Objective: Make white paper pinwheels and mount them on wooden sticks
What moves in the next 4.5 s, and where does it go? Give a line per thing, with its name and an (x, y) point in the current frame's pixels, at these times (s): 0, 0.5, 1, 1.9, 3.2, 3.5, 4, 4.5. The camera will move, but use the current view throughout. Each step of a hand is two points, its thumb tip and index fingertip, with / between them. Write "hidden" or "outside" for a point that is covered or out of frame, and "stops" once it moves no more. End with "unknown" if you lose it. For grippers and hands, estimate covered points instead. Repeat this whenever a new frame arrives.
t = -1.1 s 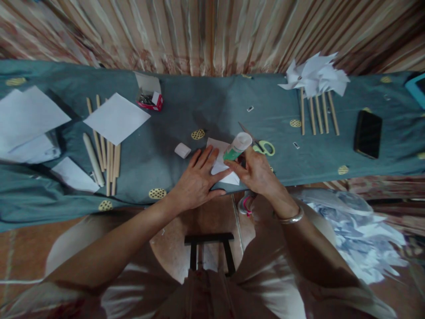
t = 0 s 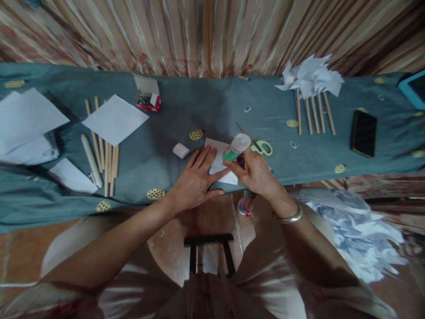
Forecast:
green and white glue stick: (236, 149) (258, 133) (221, 141) (220, 136) (203, 144) (173, 136) stops
white glue stick cap: (181, 151) (181, 151) (181, 150) (188, 145) (179, 155) (153, 145) (156, 147) (156, 147)
left hand: (222, 192)/(230, 170) (214, 183)/(220, 155) (183, 155)/(184, 146) (192, 153)/(190, 142) (192, 157)/(190, 147) (165, 146)/(163, 140) (221, 186)/(223, 176) (218, 184)/(220, 182)
right hand: (226, 163)/(230, 158) (245, 134)/(246, 139) (223, 135)/(218, 139) (223, 133)/(222, 137) (204, 145)/(205, 144) (232, 151)/(229, 147) (235, 176)/(222, 170) (230, 185)/(225, 175)

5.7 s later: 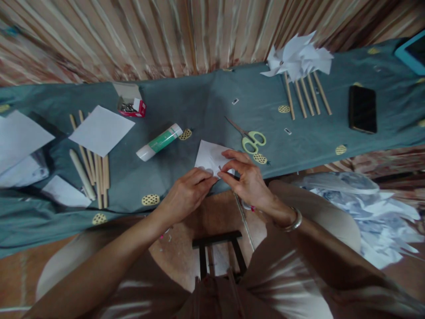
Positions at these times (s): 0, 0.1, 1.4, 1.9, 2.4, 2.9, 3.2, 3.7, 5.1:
white pinwheel paper: (213, 161) (213, 161) (213, 162) (213, 160) (215, 162) (208, 163) (206, 165) (207, 166) (206, 170)
left hand: (212, 186)/(220, 182) (212, 186)/(220, 182) (212, 186)/(220, 182) (214, 186)/(217, 184) (214, 182)/(218, 178) (193, 173)/(200, 171) (213, 188)/(212, 178) (210, 185)/(210, 184) (209, 193)/(212, 188)
right hand: (220, 173)/(221, 175) (220, 173)/(221, 175) (220, 174)/(217, 171) (222, 176)/(209, 172) (232, 167)/(221, 148) (234, 168)/(223, 159) (232, 171)/(221, 164) (228, 182)/(223, 170) (214, 175)/(214, 178)

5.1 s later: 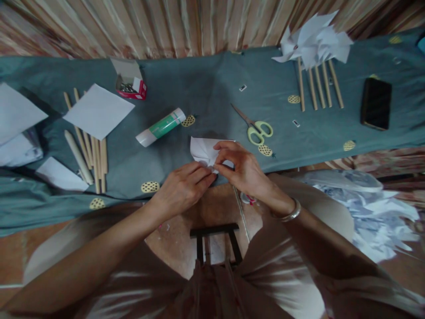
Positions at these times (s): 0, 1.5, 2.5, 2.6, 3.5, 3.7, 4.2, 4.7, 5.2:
white pinwheel paper: (209, 157) (209, 156) (210, 153) (211, 155) (211, 150) (212, 149) (209, 150) (207, 150) (205, 150)
left hand: (211, 182)/(214, 178) (210, 182)/(213, 177) (208, 179)/(211, 176) (207, 179)/(210, 176) (215, 175)/(215, 171) (212, 172)/(213, 171) (201, 172)/(202, 171) (203, 176)/(211, 170) (203, 176)/(211, 170)
right hand: (216, 164)/(217, 168) (216, 164)/(212, 167) (224, 171)/(210, 158) (228, 162)/(216, 147) (231, 158)/(225, 152) (228, 164)/(224, 153) (229, 165)/(225, 167) (217, 164)/(217, 169) (212, 154)/(211, 161)

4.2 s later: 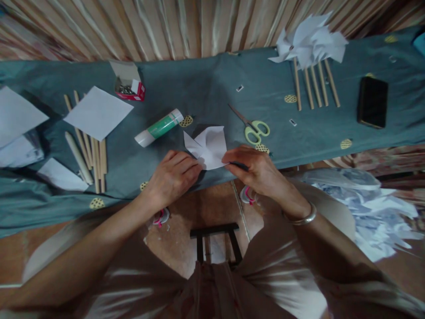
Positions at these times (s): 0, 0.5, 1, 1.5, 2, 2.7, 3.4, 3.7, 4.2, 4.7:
left hand: (198, 172)/(200, 171) (201, 175)/(209, 169) (201, 175)/(209, 169) (204, 172)/(208, 168) (204, 173)/(208, 168) (204, 172)/(208, 169) (204, 172)/(206, 170) (205, 172)/(207, 167) (197, 165)/(199, 162) (191, 158)/(196, 155)
right hand: (226, 165)/(222, 166) (214, 164)/(214, 168) (210, 154)/(209, 160) (208, 154)/(208, 160) (208, 155)/(209, 158) (209, 155)/(204, 157) (212, 160)/(201, 158) (212, 159)/(201, 158) (224, 139)/(218, 131) (222, 150)/(221, 148)

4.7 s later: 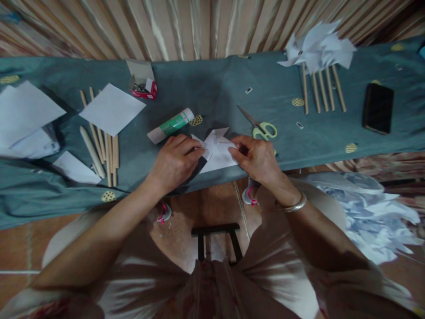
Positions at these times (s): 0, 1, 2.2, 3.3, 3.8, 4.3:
left hand: (201, 156)/(206, 153) (213, 169)/(212, 170) (218, 170)/(220, 163) (207, 155)/(214, 151) (208, 156)/(214, 152) (211, 158)/(217, 152)
right hand: (230, 149)/(229, 147) (235, 151)/(223, 147) (231, 157)/(221, 155) stops

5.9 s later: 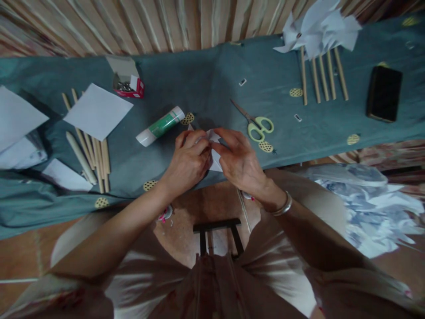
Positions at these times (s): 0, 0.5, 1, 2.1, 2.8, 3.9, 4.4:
left hand: (213, 156)/(217, 158) (210, 153)/(212, 151) (213, 158)/(214, 150) (211, 169)/(213, 168) (209, 170)/(213, 167) (208, 168)/(213, 165) (207, 167)/(213, 164)
right hand: (221, 152)/(206, 150) (229, 150)/(215, 145) (228, 151)/(214, 146) (221, 165)/(214, 157) (215, 158)/(215, 160) (222, 154)/(215, 155) (223, 156)/(211, 156)

